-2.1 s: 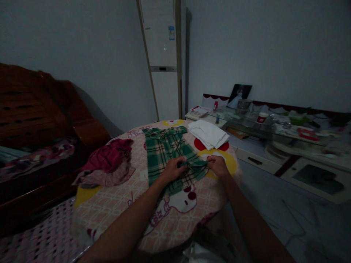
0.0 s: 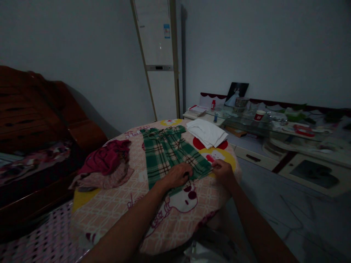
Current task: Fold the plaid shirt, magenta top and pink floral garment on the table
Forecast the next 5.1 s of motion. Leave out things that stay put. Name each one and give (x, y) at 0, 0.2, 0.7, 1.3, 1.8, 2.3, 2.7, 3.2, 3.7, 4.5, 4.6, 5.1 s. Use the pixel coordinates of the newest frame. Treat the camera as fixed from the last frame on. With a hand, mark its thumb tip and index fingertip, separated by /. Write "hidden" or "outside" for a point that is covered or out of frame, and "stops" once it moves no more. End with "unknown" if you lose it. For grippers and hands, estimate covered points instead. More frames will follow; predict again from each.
green plaid shirt: (170, 153) (170, 154) (170, 153) (171, 154) (171, 154) (171, 153) (175, 157) (178, 162) stops
left hand: (185, 177)/(191, 178) (184, 177)/(190, 178) (185, 177)/(190, 177) (185, 177)/(191, 177) (185, 176)/(193, 175) (184, 166)/(187, 167) (167, 143)/(169, 140) (167, 143)/(170, 140) (168, 141)/(169, 140) (159, 141)/(161, 139) (158, 140)/(161, 139) (161, 143)/(161, 140)
right hand: (215, 168)/(213, 168) (216, 165)/(215, 166) (211, 167)/(208, 166) (211, 166)/(213, 168) (212, 169)/(215, 172) (194, 157)/(193, 159) (190, 150)/(189, 153) (182, 136)/(180, 136) (170, 121)/(167, 122) (179, 135)/(179, 136) (179, 135)/(178, 136) (174, 132)/(172, 131)

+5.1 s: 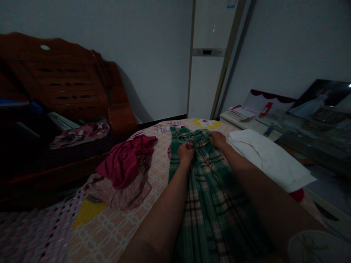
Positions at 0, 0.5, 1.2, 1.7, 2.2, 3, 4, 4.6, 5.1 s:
left hand: (192, 151)/(193, 146) (191, 152)/(195, 143) (191, 152)/(194, 143) (197, 149)/(198, 139) (194, 149)/(194, 141) (194, 149)/(198, 139) (200, 153)/(200, 143) (184, 136)/(186, 129) unknown
right hand: (211, 139)/(207, 136) (205, 134)/(202, 131) (207, 138)/(207, 135) (217, 130)/(214, 128) (213, 143)/(215, 144) (215, 142)/(216, 142) (220, 143)/(220, 143) (234, 173)/(236, 178) (234, 174)/(234, 175)

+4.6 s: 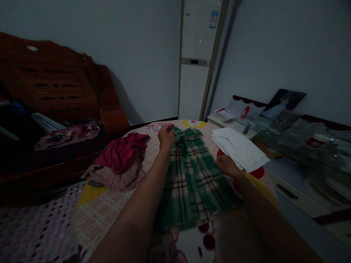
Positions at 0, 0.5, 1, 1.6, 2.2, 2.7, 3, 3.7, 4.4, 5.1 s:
green plaid shirt: (191, 168) (198, 172) (187, 159) (190, 168) stops

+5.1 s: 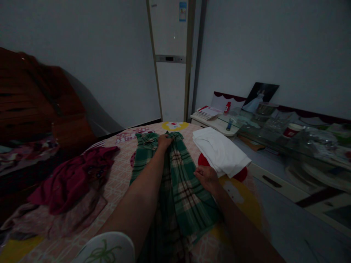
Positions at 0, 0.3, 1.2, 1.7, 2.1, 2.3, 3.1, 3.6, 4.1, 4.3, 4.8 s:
green plaid shirt: (169, 181) (169, 181) (170, 181) (170, 182) (170, 183) (171, 180) (172, 179) (174, 177) (173, 177) (173, 176) (170, 178)
left hand: (171, 141)/(171, 139) (165, 142)/(166, 141) (179, 144)/(182, 143) (183, 140)/(185, 140) (176, 141)/(179, 139) (174, 151)/(177, 147) (176, 172)/(176, 161) stops
right hand: (195, 173)/(195, 176) (195, 173)/(195, 176) (197, 174)/(200, 176) (201, 176)/(201, 178) (199, 173)/(199, 173) (199, 176)/(198, 173) (184, 161)/(180, 155) (182, 150)/(186, 145) (180, 151)/(182, 144) (182, 155)/(183, 148) (189, 175)/(189, 163)

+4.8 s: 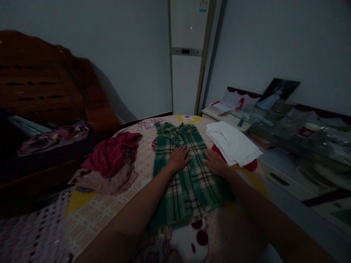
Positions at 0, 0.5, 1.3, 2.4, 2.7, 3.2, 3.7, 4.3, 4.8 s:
left hand: (192, 158)/(190, 149) (188, 157)/(190, 152) (201, 203)/(207, 199) (202, 195)/(207, 194) (203, 198)/(207, 197) (206, 198)/(209, 196) (206, 198)/(209, 196) (205, 199)/(210, 200) (209, 206)/(212, 202)
right hand: (202, 163)/(202, 153) (220, 171)/(215, 165) (227, 178)/(222, 175) (231, 190)/(223, 180) (232, 191)/(224, 182) (229, 184)/(225, 176) (230, 189)/(225, 181) (228, 200)/(224, 185) (233, 195)/(228, 182)

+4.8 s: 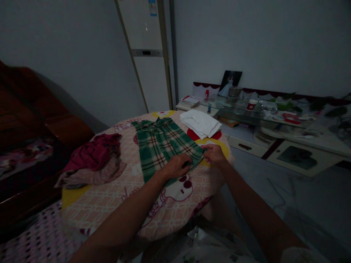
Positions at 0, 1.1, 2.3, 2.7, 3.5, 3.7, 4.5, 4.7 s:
green plaid shirt: (162, 146) (164, 146) (166, 146) (166, 147) (168, 147) stops
left hand: (189, 167)/(191, 164) (183, 166)/(188, 165) (162, 154)/(166, 151) (162, 153)/(165, 150) (167, 153)/(164, 144) (167, 154)/(164, 144) (163, 141)/(161, 140) (164, 139)/(163, 137)
right hand: (204, 155)/(200, 149) (207, 149)/(205, 151) (171, 156)/(174, 158) (169, 167)/(173, 166) (173, 167)/(178, 165) (170, 162)/(172, 162) (171, 164)/(172, 163) (172, 164)/(172, 163)

